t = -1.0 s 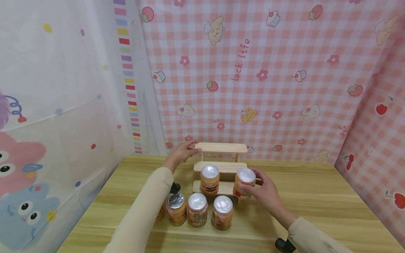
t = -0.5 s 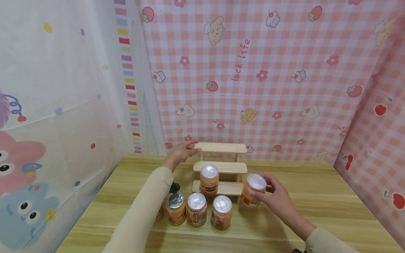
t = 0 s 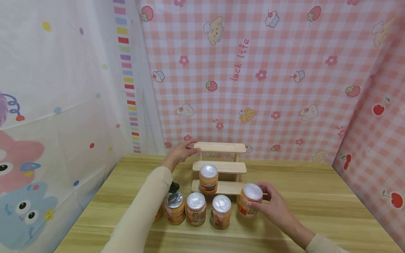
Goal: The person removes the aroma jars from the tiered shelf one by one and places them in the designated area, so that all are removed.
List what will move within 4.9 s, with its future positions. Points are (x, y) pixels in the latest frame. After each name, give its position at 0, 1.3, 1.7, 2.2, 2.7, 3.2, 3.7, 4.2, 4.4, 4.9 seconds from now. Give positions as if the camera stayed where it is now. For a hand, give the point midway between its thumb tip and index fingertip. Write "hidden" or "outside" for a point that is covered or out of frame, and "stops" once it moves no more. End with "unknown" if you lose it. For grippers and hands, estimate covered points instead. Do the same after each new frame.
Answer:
orange aroma jar with silver lid: (249, 200) (244, 212) stops
orange aroma jar with silver lid and dark lettering: (208, 179) (208, 179) (208, 179) (208, 179) (208, 179) (208, 179) (208, 178) (211, 172) (215, 169) (229, 165)
right hand: (248, 191) (242, 200) (238, 187) (224, 166) (209, 168) (206, 171) (206, 170) (208, 164) (213, 162) (227, 157)

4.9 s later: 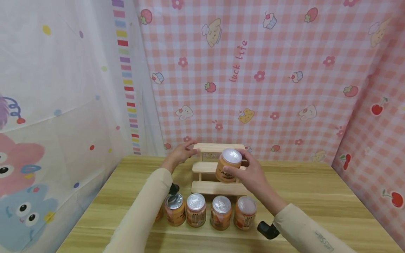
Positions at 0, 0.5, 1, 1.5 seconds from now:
orange aroma jar with silver lid and dark lettering: (228, 165) (244, 166) (261, 174) (272, 189)
right hand: (226, 158) (242, 159) (258, 165) (269, 179)

